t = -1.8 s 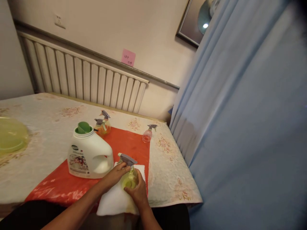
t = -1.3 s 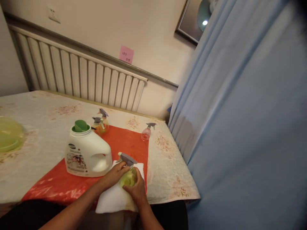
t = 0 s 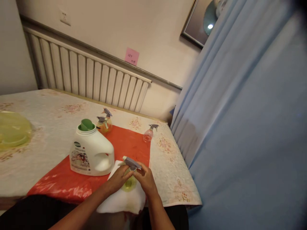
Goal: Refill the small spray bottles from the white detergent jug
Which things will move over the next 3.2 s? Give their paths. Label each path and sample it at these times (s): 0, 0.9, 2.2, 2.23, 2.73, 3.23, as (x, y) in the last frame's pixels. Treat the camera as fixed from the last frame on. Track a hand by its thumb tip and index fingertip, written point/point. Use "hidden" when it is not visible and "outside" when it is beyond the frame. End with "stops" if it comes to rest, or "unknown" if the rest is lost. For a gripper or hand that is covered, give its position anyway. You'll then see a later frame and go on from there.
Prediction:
left hand: (134, 170)/(136, 170) (134, 173)/(137, 169) (133, 172)/(135, 166) (134, 172)/(135, 166) (132, 173)/(134, 167) (131, 177)/(132, 173)
right hand: (134, 172)/(134, 163) (130, 172)/(132, 165) (132, 172)/(131, 169) stops

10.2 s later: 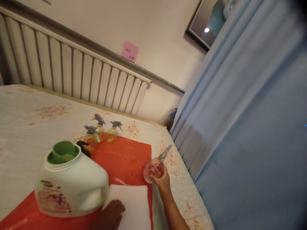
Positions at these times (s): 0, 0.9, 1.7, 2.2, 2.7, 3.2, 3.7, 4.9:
pink spray bottle: (153, 171) (133, 228) outside outside outside outside (133, 229) (130, 227)
grey spray head with dip tube: (165, 153) (138, 206) (138, 206) (138, 207) (139, 210) (140, 211) (139, 194) (90, 205)
right hand: (151, 174)/(159, 161) outside/(136, 203) outside/(135, 205) outside/(133, 209) outside/(134, 207) outside/(135, 206) outside/(136, 208) outside/(136, 209)

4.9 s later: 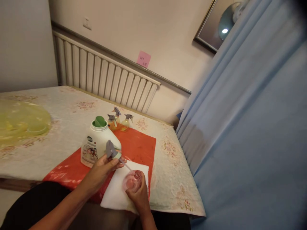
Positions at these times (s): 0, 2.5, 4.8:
pink spray bottle: (133, 181) (114, 119) (105, 114)
right hand: (132, 189)/(138, 172) (123, 123)/(113, 109) (116, 114)/(101, 104)

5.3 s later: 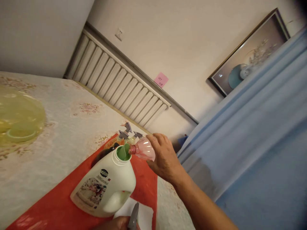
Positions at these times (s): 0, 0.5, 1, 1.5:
pink spray bottle: (144, 149) (161, 195) outside outside
grey spray head with dip tube: hidden outside (155, 204) (165, 195)
right hand: (152, 157)/(146, 136) (159, 204)/(165, 178) outside/(156, 214) outside/(153, 216)

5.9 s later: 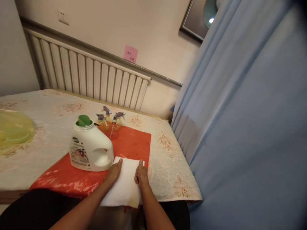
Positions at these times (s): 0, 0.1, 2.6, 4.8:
right hand: (142, 159)/(138, 171) (142, 160)/(138, 171) (142, 161)/(137, 171) (109, 125)/(112, 123)

